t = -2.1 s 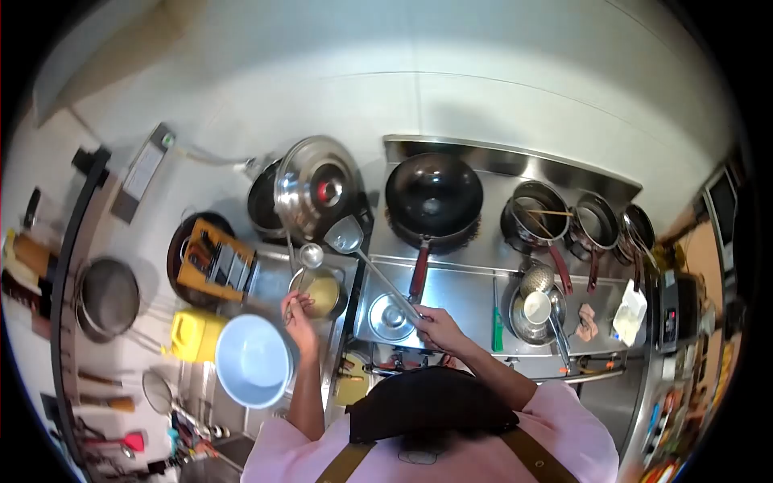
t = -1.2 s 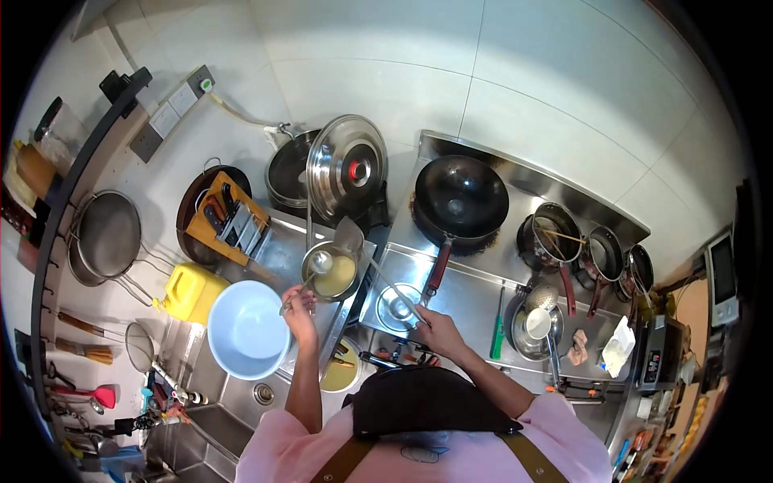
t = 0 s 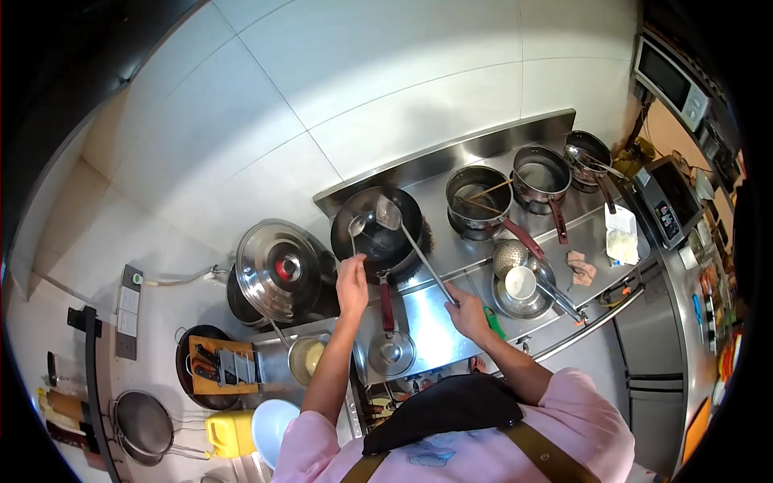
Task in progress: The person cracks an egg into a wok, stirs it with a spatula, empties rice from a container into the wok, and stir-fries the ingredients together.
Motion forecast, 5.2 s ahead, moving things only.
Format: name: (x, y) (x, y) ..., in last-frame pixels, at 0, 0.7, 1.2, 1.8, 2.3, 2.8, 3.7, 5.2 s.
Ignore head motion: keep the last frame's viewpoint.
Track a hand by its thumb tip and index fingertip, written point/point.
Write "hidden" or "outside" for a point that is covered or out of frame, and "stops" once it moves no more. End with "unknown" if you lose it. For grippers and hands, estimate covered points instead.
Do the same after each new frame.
long steel wok spatula: (411, 242) (343, 311) (344, 314) (386, 261) (390, 273) (377, 270) (393, 274) (395, 272)
small steel ladle: (356, 232) (303, 307) (300, 375) (308, 375) (308, 375) (308, 375) hidden hidden
small steel pot lid: (391, 353) (391, 353) (391, 353) (391, 353) (392, 360) (368, 364) (299, 364) (299, 364)
left hand: (360, 263)/(362, 257) (293, 339)/(296, 333) (303, 397)/(305, 392) (384, 372)/(378, 376) (395, 377)/(390, 377) (365, 381)/(362, 378) (319, 383)/(312, 378) (306, 392)/(303, 396)
right hand: (450, 305)/(451, 282) (401, 344)/(388, 335) (381, 335)/(375, 331) (426, 297)/(419, 278) (430, 300)/(429, 286) (413, 289)/(412, 281) (431, 298)/(430, 286) (433, 298)/(433, 283)

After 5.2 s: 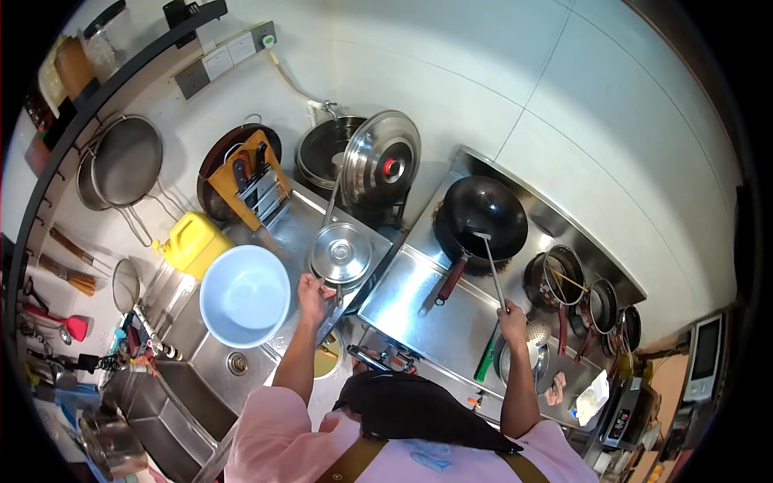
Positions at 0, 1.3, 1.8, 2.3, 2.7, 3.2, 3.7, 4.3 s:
long steel wok spatula: (493, 266) (481, 252) (481, 250) (481, 248) (498, 245) (490, 249) (489, 254) (514, 267)
right hand: (500, 310)/(506, 300) (488, 296)/(490, 288) unknown

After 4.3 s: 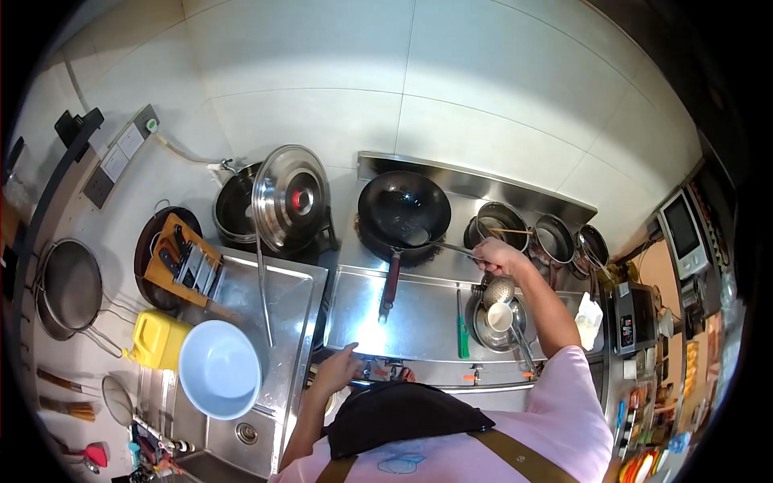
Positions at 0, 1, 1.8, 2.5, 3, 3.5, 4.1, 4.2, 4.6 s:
long steel wok spatula: (444, 245) (452, 234) (424, 251) (422, 243) stops
left hand: (358, 362)/(354, 345) (360, 377)/(352, 359) (370, 370)/(370, 357) (385, 377)/(384, 372) (438, 405)/(431, 403) (508, 401)/(501, 401) (576, 389)/(570, 390) (575, 390)/(569, 392) (548, 428)/(542, 427)
right hand: (473, 254)/(474, 262) (509, 239)/(517, 242) (445, 289)/(448, 285) (482, 368)/(478, 367) (533, 424)/(528, 423) (574, 440)/(570, 439) (677, 394)/(678, 392) (688, 384)/(689, 382) (694, 367)/(693, 366)

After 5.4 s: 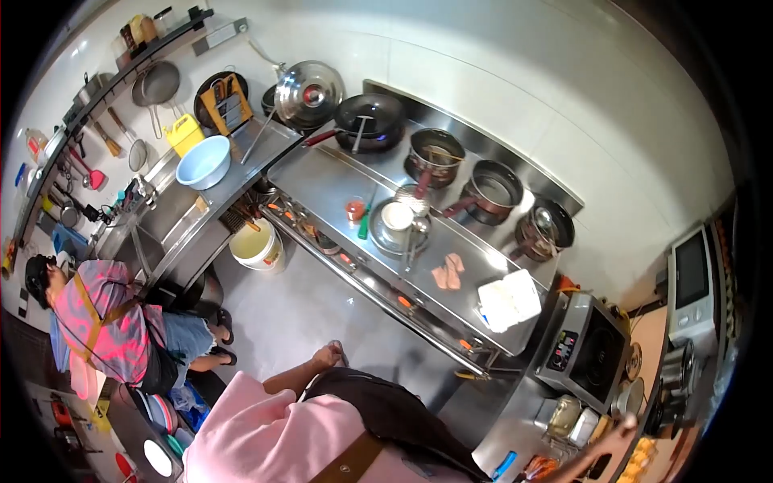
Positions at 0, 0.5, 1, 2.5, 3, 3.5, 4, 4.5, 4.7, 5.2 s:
white-shelled egg: (629, 421) (373, 262) (316, 220) (269, 172) (267, 173) (266, 173) (266, 158) (253, 154) (251, 154) (250, 143)
left hand: (340, 356)/(342, 355) (284, 284)/(289, 284) (281, 229)/(284, 225) (280, 210)/(281, 213) (281, 212)/(284, 216) (280, 211)/(282, 214) (260, 195)/(263, 189) (231, 205)/(234, 200) (230, 206)/(233, 201) (234, 157)/(238, 155)
right hand: (626, 419)/(634, 423) (376, 268)/(385, 260) (315, 226)/(321, 220) (274, 179)/(280, 179) (271, 180)/(278, 180) (270, 180)/(277, 180) (267, 163)/(273, 163) (249, 158)/(255, 150) (248, 158)/(254, 150) (254, 139)/(251, 142)

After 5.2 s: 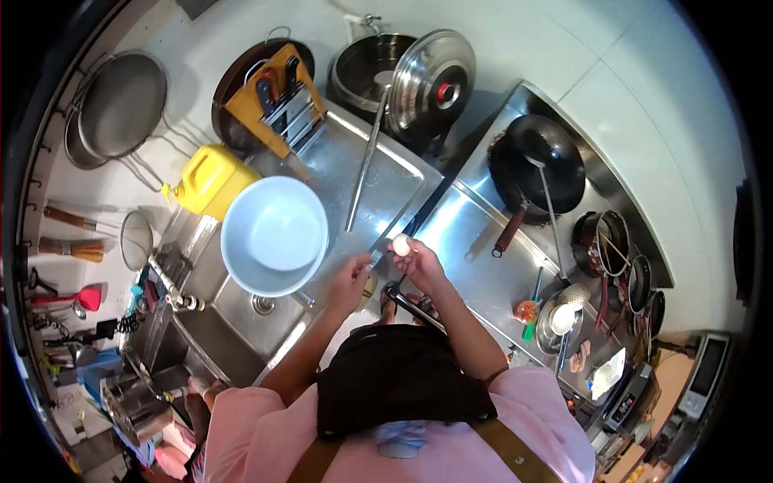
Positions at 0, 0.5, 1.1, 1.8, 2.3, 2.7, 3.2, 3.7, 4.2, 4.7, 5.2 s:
white-shelled egg: (401, 245) (470, 239) (554, 214) (573, 173) (582, 159) (553, 210) (475, 269) (359, 395) outside hidden hidden
left hand: (369, 270)/(369, 259) (467, 237)/(473, 226) (553, 216)/(555, 208) (575, 174)/(576, 169) (584, 161)/(584, 154) (549, 209)/(552, 206) (462, 273)/(471, 260) (353, 405)/(352, 388) outside outside (323, 430)/(319, 425)
right hand: (409, 240)/(398, 238) (475, 238)/(465, 235) (558, 218)/(551, 214) (573, 176)/(570, 170) (594, 171)/(594, 165) (558, 214)/(556, 205) (483, 287)/(487, 261) (393, 341)/(386, 342) (338, 424)/(339, 425) (300, 432)/(304, 432) (179, 361)/(185, 359)

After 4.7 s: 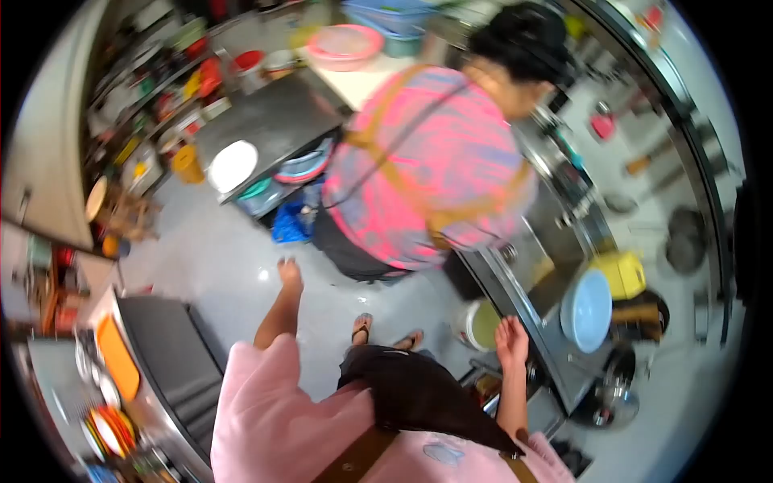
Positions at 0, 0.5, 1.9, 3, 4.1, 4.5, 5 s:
left hand: (293, 254)/(290, 255) (439, 304)/(437, 297) (552, 223)/(552, 228) (522, 304)/(517, 305) (515, 360)/(513, 356) (501, 355)/(498, 354) (510, 366)/(507, 364)
right hand: (517, 318)/(510, 318) (575, 215)/(570, 218) (591, 222)/(590, 221) (542, 482)/(542, 482) outside outside outside

